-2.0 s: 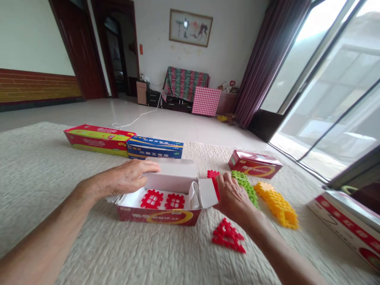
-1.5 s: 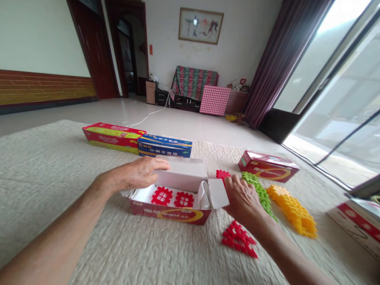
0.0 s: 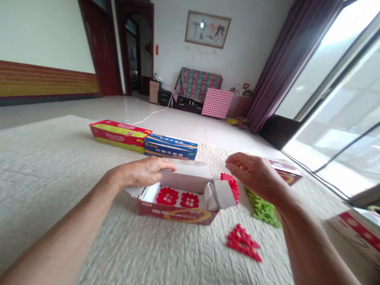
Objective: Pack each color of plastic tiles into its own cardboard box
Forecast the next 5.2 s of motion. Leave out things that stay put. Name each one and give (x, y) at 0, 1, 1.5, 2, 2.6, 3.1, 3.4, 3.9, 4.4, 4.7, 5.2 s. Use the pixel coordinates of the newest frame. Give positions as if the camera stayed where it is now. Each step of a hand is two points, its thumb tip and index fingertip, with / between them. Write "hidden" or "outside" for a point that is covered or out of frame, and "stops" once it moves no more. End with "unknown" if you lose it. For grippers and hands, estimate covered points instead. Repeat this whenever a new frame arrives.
solid red square tile: hidden (234, 193) (233, 215) (246, 179) (194, 194) (191, 199) stops
red openwork tile: hidden hidden hidden hidden hidden hidden hidden (235, 214) (238, 205) (225, 176) (168, 190)
right hand: (228, 167)/(224, 169) (238, 198)/(239, 195) (237, 216)/(236, 208) (242, 189)/(242, 177) (195, 201)/(197, 189) (243, 177)/(234, 176) (239, 185)/(232, 180) (244, 205)/(244, 208) (236, 209)/(238, 204) (221, 184)/(224, 175) (171, 193)/(170, 185)

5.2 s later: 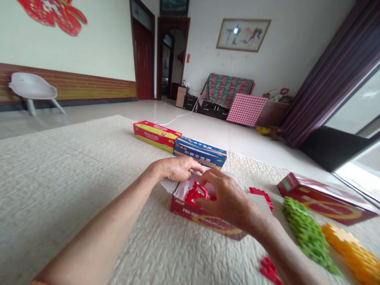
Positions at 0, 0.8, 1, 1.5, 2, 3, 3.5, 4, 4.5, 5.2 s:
red cardboard box with white interior: (204, 214) (204, 209) (204, 208) (204, 208) (207, 210) (207, 210) (207, 209) (211, 212) stops
red square tile: hidden (259, 196) (258, 196) (263, 201) (273, 180) (221, 206) stops
solid red square tile: hidden hidden hidden hidden (274, 208) (274, 208) (270, 206) (274, 193) (230, 196) (196, 199)
right hand: (203, 197)/(202, 188) (266, 206)/(256, 193) (264, 207)/(257, 197) (265, 208)/(261, 202) (277, 190)/(273, 181) (281, 211)/(268, 197) (272, 214)/(261, 203) (272, 199)/(268, 189) (235, 207)/(229, 190) (243, 180)/(240, 175)

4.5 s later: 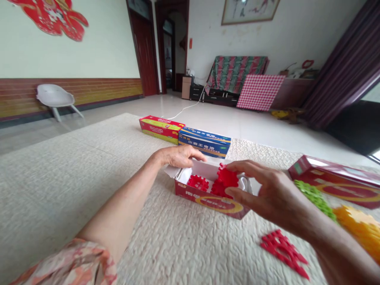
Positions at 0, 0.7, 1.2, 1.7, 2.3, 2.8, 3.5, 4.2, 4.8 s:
solid red square tile: (227, 177) (198, 183) stops
red square frame tile: hidden hidden (272, 188) (275, 183) (227, 179) (224, 188) (224, 188) (224, 188) hidden
red square frame tile: hidden hidden hidden hidden hidden hidden (271, 189) (246, 167) (227, 181)
right hand: (230, 187)/(226, 172) (239, 162)/(236, 158) (270, 195)/(264, 182) (276, 184)/(270, 174) (230, 189)/(224, 178) (263, 176)/(255, 165) (274, 194)/(268, 191) (252, 177)/(248, 163) (234, 192)/(228, 181)

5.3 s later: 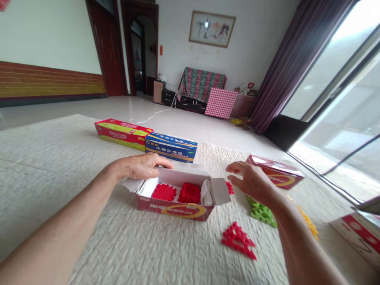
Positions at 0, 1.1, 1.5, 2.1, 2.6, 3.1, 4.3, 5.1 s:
red cardboard box with white interior: (175, 200) (178, 201) (176, 201) (176, 202) (177, 200) (172, 231) (179, 237) (185, 243)
red square window tile: (229, 188) (230, 166) (195, 182) (192, 199) stops
red triangular tile: (238, 239) (238, 239) (238, 239) (238, 239) (238, 239) (238, 239) (243, 247) (260, 226)
left hand: (155, 172)/(174, 171) (154, 172)/(174, 171) (154, 172)/(174, 172) (154, 172)/(174, 172) (155, 172)/(176, 172) (143, 198)/(171, 193) (157, 203)/(181, 196) (156, 207)/(182, 199)
right hand: (232, 176)/(227, 172) (228, 173)/(227, 161) (196, 191)/(190, 179) (198, 192)/(194, 183) (213, 186)/(201, 177) (218, 214)/(202, 199) (247, 260)/(240, 229) (273, 249)/(265, 232)

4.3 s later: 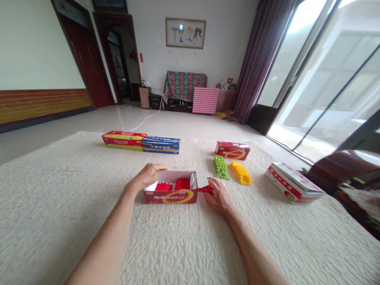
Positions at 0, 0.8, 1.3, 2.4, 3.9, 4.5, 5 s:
red triangular tile: (206, 189) (213, 177) (205, 172) (164, 187) stops
red triangular tile: hidden (210, 188) (210, 188) (207, 186) (170, 187) stops
left hand: (155, 174)/(169, 170) (155, 174)/(169, 170) (154, 175)/(169, 169) (152, 176)/(167, 170) (152, 176)/(168, 168) (128, 174)/(125, 163) (136, 177)/(134, 172)
right hand: (208, 194)/(204, 181) (215, 182)/(216, 179) (205, 179)/(207, 171) (211, 189)/(208, 180) (170, 177)/(167, 172) (217, 183)/(212, 178) (203, 186)/(201, 173)

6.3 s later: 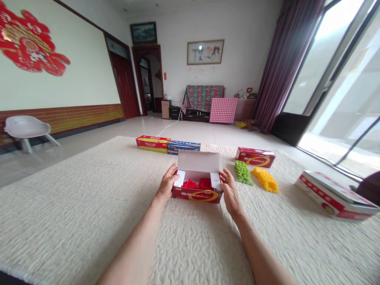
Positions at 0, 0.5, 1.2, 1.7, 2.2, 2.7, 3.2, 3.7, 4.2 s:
red cardboard box with white interior: (197, 189) (198, 188) (198, 187) (198, 186) (205, 178) (201, 171) (203, 170) (218, 150) (216, 152)
left hand: (180, 175)/(177, 163) (181, 175)/(180, 169) (180, 171)/(181, 168) (175, 169)/(178, 167) (191, 168)/(192, 166) (189, 163)/(190, 161) (190, 173)/(196, 162) (209, 153)/(213, 145) (207, 152)/(212, 147)
right hand: (221, 185)/(223, 170) (223, 182)/(220, 174) (219, 181)/(219, 173) (217, 184)/(219, 174) (222, 179)/(224, 172) (217, 171)/(217, 166) (216, 172)/(218, 165) (231, 155)/(229, 143) (227, 152)/(222, 150)

